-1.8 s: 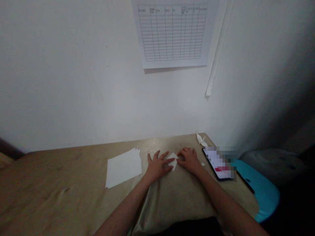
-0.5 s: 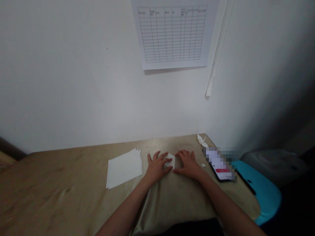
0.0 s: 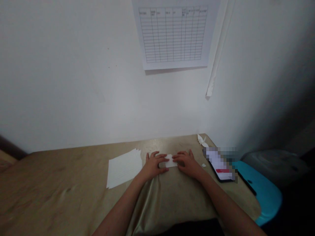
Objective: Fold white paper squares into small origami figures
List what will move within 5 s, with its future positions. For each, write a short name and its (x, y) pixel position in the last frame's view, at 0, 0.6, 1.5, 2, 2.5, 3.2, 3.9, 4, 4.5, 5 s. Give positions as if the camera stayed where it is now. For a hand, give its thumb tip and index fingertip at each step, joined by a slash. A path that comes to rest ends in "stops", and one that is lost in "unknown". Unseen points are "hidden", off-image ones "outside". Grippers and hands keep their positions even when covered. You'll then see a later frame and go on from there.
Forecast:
left hand: (168, 171)/(169, 161) (167, 167)/(167, 165) (167, 161)/(167, 160) (168, 160)/(168, 161) (168, 161)/(168, 161) (170, 163)/(169, 162) (171, 163)/(169, 161) (171, 163)/(169, 161) (168, 163)/(169, 161) (166, 163)/(169, 161)
right hand: (180, 166)/(172, 162) (174, 167)/(172, 164) (175, 161)/(173, 162) (175, 161)/(173, 160) (176, 161)/(173, 162) (174, 162)/(173, 163) (174, 162)/(173, 162) (174, 162)/(173, 162) (176, 163)/(172, 161) (181, 164)/(173, 162)

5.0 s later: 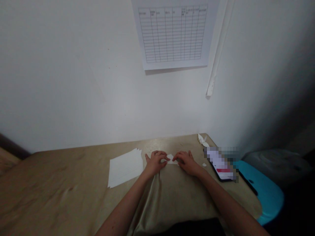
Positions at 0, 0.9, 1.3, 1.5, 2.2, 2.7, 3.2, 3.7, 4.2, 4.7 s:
left hand: (166, 163)/(169, 161) (164, 159)/(167, 158) (166, 160)/(167, 159) (167, 161)/(168, 159) (172, 170)/(168, 159) (173, 168)/(168, 159) (169, 164)/(167, 158) (165, 159)/(167, 158) (169, 165)/(170, 157) (171, 166)/(171, 156)

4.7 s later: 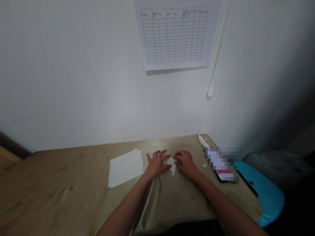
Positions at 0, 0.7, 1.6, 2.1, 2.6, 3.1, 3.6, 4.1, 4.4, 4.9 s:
left hand: (171, 167)/(171, 156) (171, 166)/(172, 155) (171, 166)/(171, 161) (171, 166)/(172, 162) (171, 166)/(171, 163) (171, 166)/(171, 163) (172, 166)/(169, 164) (171, 166)/(170, 158) (172, 166)/(173, 163) (171, 166)/(170, 163)
right hand: (176, 162)/(172, 157) (174, 160)/(175, 158) (178, 160)/(175, 161) (177, 161)/(175, 163) (177, 162)/(171, 162) (179, 161)/(178, 162) (179, 162)/(178, 163) (180, 162)/(174, 161) (178, 162)/(172, 162) (177, 163)/(176, 162)

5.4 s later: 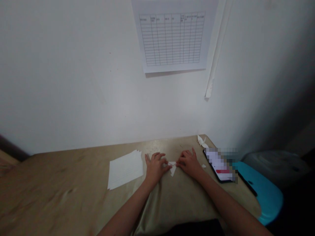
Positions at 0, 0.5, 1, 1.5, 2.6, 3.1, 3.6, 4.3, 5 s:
right hand: (177, 164)/(178, 164) (177, 164)/(173, 164) (177, 163)/(175, 162) (177, 163)/(178, 163) (177, 160)/(176, 158) (176, 162)/(171, 162) (177, 163)/(172, 162) (177, 164)/(173, 162) (178, 166)/(173, 166)

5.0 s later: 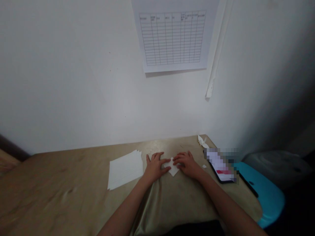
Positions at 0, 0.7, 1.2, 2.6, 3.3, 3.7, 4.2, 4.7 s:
left hand: (169, 169)/(170, 161) (170, 171)/(170, 170) (171, 168)/(171, 170) (169, 162)/(169, 163) (171, 171)/(172, 159) (168, 164)/(171, 161) (169, 162)/(170, 158) (169, 162)/(170, 157)
right hand: (179, 166)/(173, 166) (178, 168)/(174, 166) (178, 168)/(174, 166) (176, 169)/(173, 163) (180, 165)/(175, 162) (178, 162)/(174, 159) (177, 160)/(174, 157) (176, 160)/(174, 157)

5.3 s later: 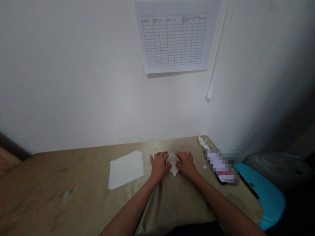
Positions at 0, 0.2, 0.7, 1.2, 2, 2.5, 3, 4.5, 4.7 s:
left hand: (168, 164)/(170, 157) (170, 164)/(171, 159) (169, 163)/(170, 159) (168, 164)/(170, 157) (168, 164)/(170, 159) (169, 170)/(170, 159) (172, 174)/(170, 158) (170, 159)/(172, 156) (170, 158)/(171, 157)
right hand: (178, 162)/(174, 157) (178, 163)/(174, 159) (177, 161)/(174, 158) (178, 162)/(174, 157) (180, 170)/(175, 160) (177, 166)/(174, 159) (175, 165)/(174, 159) (174, 168)/(175, 166) (173, 168)/(175, 167)

